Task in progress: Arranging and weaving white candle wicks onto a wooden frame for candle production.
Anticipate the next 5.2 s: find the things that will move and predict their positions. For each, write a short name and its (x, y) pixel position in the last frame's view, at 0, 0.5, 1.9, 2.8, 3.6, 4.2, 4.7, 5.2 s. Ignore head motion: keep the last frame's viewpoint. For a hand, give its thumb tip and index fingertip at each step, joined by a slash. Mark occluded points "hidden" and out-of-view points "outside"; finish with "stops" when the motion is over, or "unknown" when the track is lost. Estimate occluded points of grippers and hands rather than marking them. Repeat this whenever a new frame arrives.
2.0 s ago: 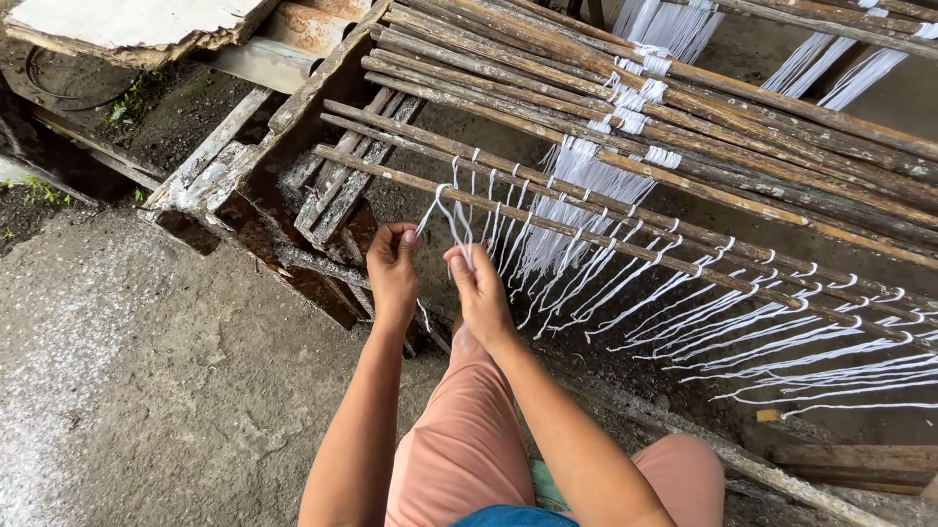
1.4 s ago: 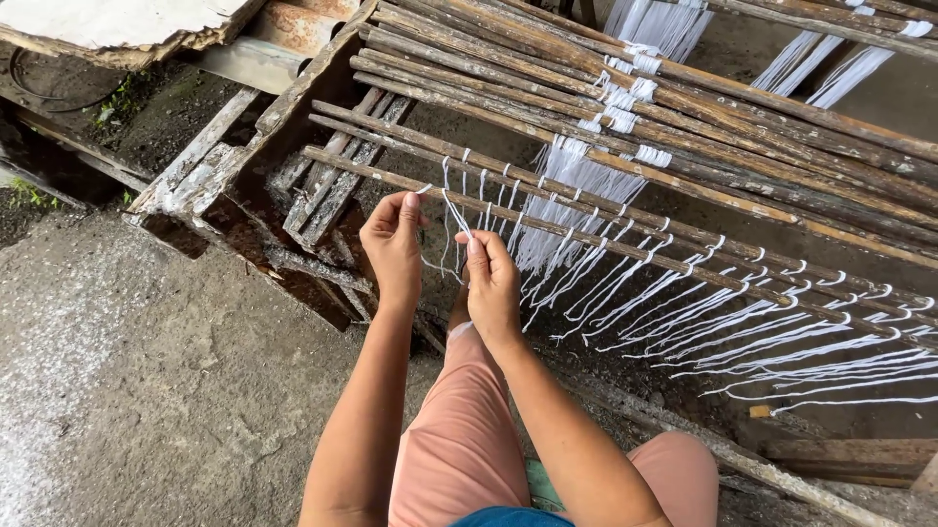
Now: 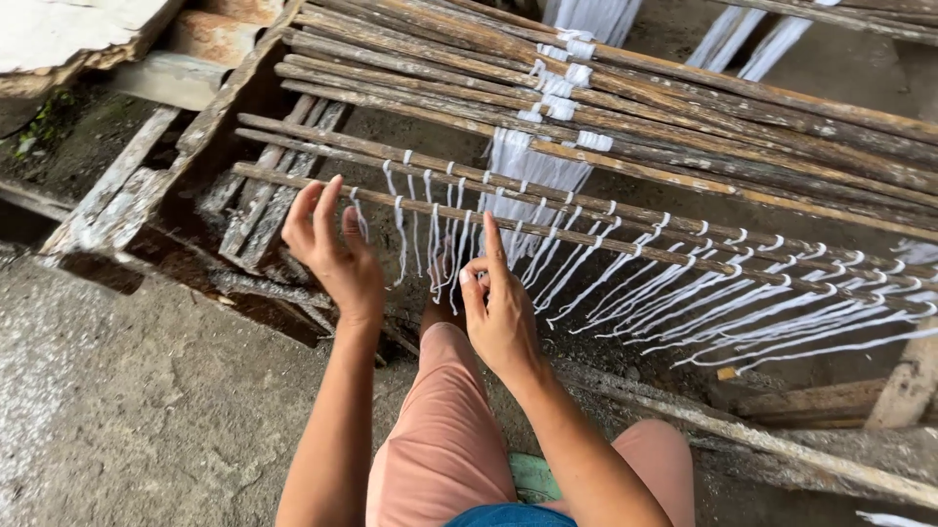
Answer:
brown wooden rod with spaced wicks: (557, 234) (588, 238) (581, 245) (584, 222) (591, 197) (590, 201) stops
grey wooden rod: (579, 138) (579, 138) (579, 138) (579, 138) (579, 138) (579, 138) (601, 157) (627, 176)
bundle of white wicks: (594, 142) (594, 142) (594, 142) (594, 142) (594, 142) (594, 142) (594, 142) (595, 220)
left hand: (349, 206)/(336, 181) (337, 195)/(342, 183) (281, 215)/(294, 244) (333, 192)/(340, 155) (347, 190)/(359, 133) (357, 187)/(356, 124) (351, 237)/(350, 191) (495, 56)/(489, 6)
right hand: (468, 274)/(495, 218) (555, 275)/(618, 238) (852, 322)/outside (866, 335)/(929, 285) (892, 321)/(936, 276) (888, 252)/(895, 225) (722, 190)/(731, 173) unknown

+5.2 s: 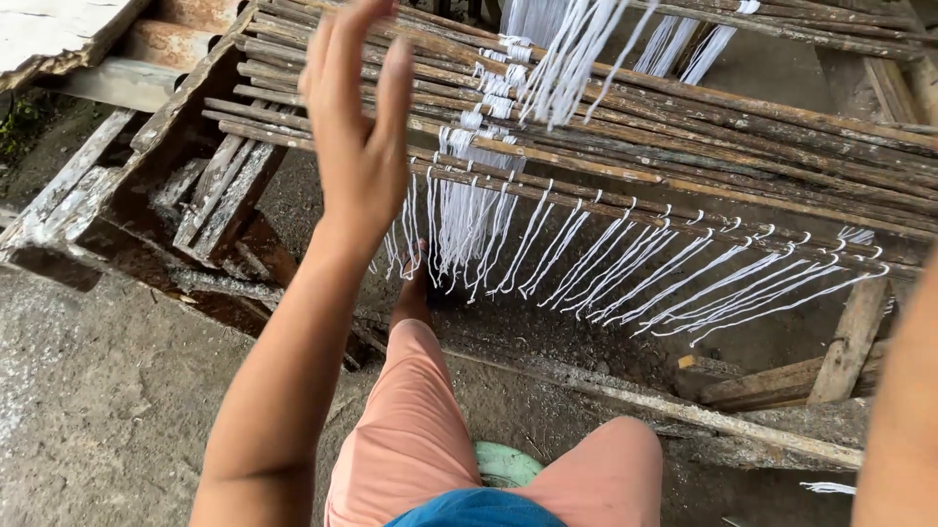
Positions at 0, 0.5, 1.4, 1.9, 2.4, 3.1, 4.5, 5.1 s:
grey wooden rod: (578, 171) (607, 194) (556, 236) (546, 228) (560, 238) stops
bundle of white wicks: (526, 203) (514, 321) (470, 266) (514, 283) (500, 257) (499, 256) (473, 242) (486, 246)
left hand: (404, 46)/(401, 3) (553, 180)/(597, 190) (471, 205)/(479, 236) (523, 233)/(522, 239) (499, 249)/(504, 245) (506, 243)/(507, 245) (484, 240)/(484, 244) (487, 242)/(492, 251)

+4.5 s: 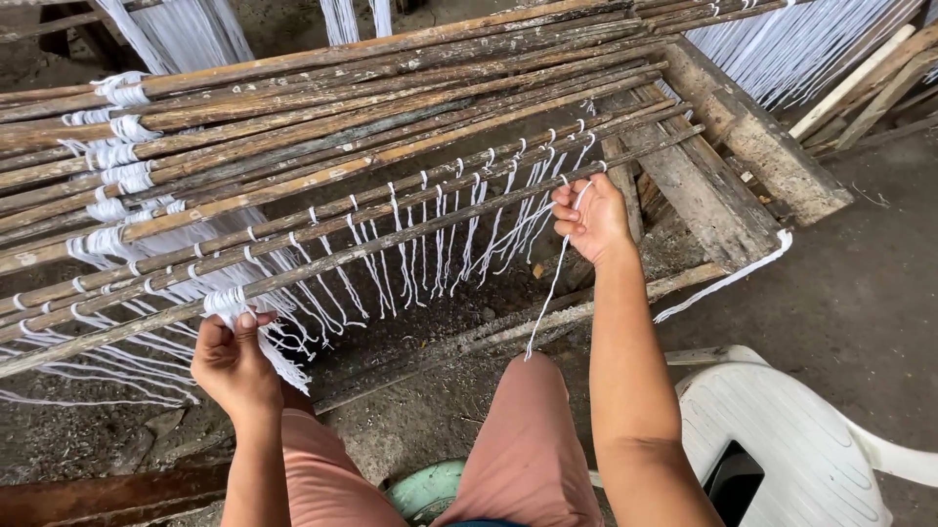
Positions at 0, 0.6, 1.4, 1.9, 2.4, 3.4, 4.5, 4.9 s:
left hand: (245, 314)/(248, 318) (253, 312)/(263, 318) (236, 322)/(245, 317) (230, 323)/(244, 315) (235, 320)/(241, 318) (237, 321)/(245, 318) (230, 323)/(251, 324) (231, 327)/(246, 329)
right hand: (593, 169)/(568, 190) (528, 256)/(517, 278) (334, 276)/(332, 267) (269, 294)/(274, 285) (382, 254)/(371, 269) (522, 195)/(503, 221) (451, 388)/(466, 387) (244, 319)/(247, 314)

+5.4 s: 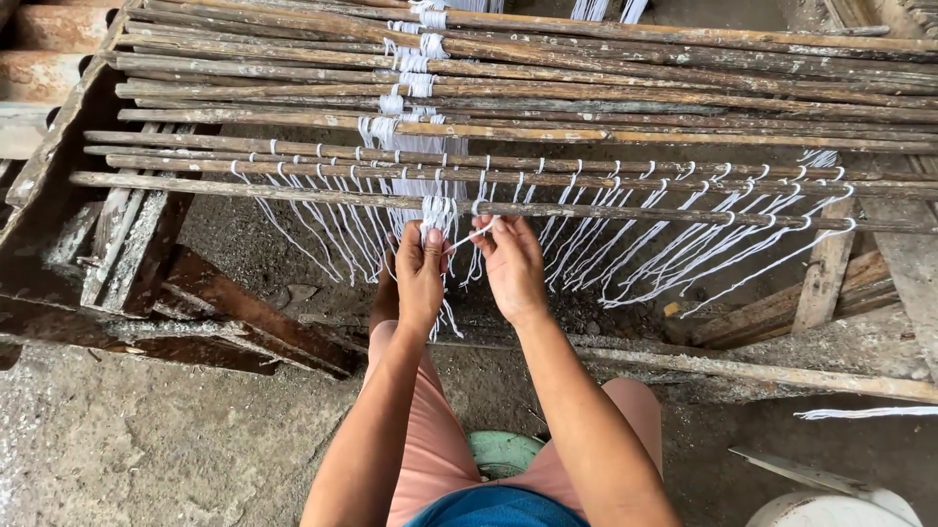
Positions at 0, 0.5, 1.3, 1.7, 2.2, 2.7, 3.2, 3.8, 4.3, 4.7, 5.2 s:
bundle of white wicks: (438, 234) (432, 228) (425, 230) (430, 232) (438, 228) (436, 229) (434, 225) (418, 225) (417, 228) (420, 225) (425, 225)
left hand: (432, 232)/(441, 241) (435, 231)/(444, 239) (424, 236)/(431, 241) (433, 233)/(439, 241) (437, 228)/(445, 235) (431, 225)/(441, 234) (439, 222)/(444, 228) (424, 221)/(435, 222) stops
right hand: (495, 222)/(492, 216) (489, 215)/(481, 221) (670, 225)/(635, 233) (630, 249)/(592, 268) (492, 355)/(494, 367) (465, 223)/(465, 221) (456, 218)/(457, 214) (564, 217)/(538, 226) (580, 229)/(532, 249) (491, 365)/(506, 377) (438, 220)/(436, 213)

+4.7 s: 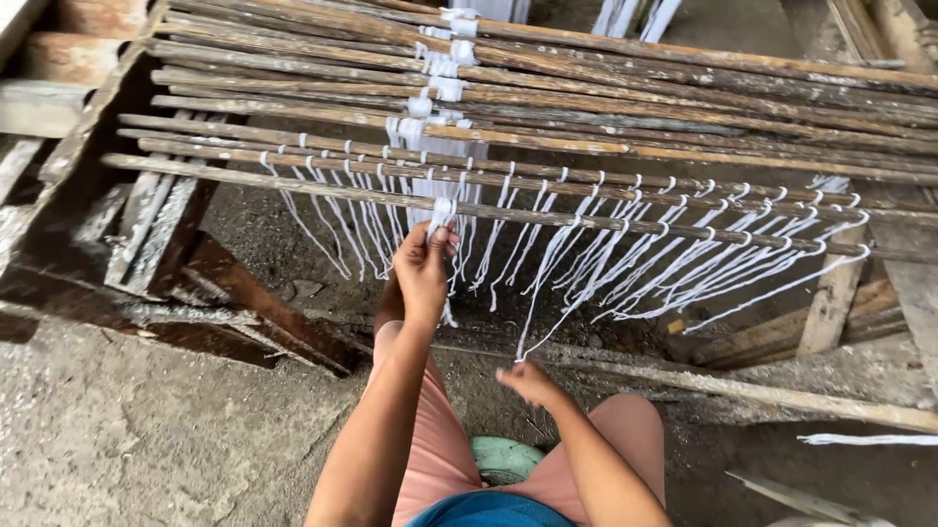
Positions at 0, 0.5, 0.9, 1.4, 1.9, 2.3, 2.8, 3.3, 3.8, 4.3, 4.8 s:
left hand: (443, 228)/(453, 231) (449, 233)/(453, 228) (449, 234)/(449, 225) (432, 231)/(445, 236) (431, 214)/(434, 218) (462, 214)/(460, 216) (452, 212)/(458, 218) (457, 218)/(463, 223) (453, 214)/(461, 225) (451, 215)/(458, 224) (453, 218)/(458, 238)
right hand: (496, 372)/(510, 385) (459, 223)/(458, 216) (449, 228)/(452, 219) (446, 225)/(452, 218) (465, 219)/(469, 213) (469, 226)/(474, 221) (496, 223)/(495, 219) (535, 221)/(495, 232) (531, 232)/(493, 267) (488, 301)/(474, 308) (493, 316)/(486, 328)

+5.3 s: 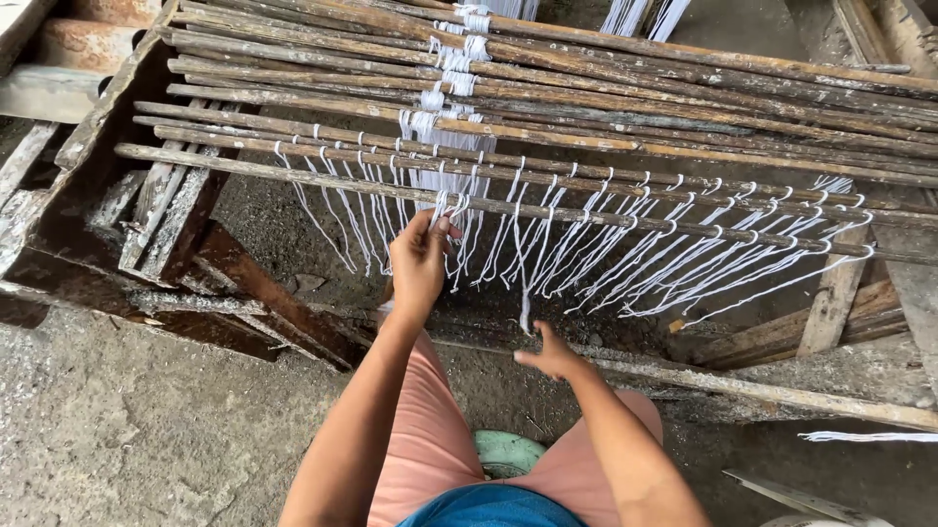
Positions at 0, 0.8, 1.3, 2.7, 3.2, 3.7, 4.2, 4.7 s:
bundle of white wicks: (447, 215) (437, 214) (401, 209) (394, 210) (398, 209) (386, 210) (357, 204) (330, 211)
left hand: (444, 222)/(455, 227) (427, 216)/(434, 215) (386, 203)/(397, 199) (395, 208)/(403, 205) (396, 213)/(400, 209) (373, 218)/(374, 224) (341, 217)/(347, 219) (314, 222)/(330, 224)
right hand: (514, 353)/(535, 329) (456, 214)/(460, 213) (451, 212)/(449, 211) (444, 239)/(413, 264) (466, 394)/(482, 403) (387, 235)/(380, 220) (390, 234)/(377, 236) (421, 318)/(420, 326)

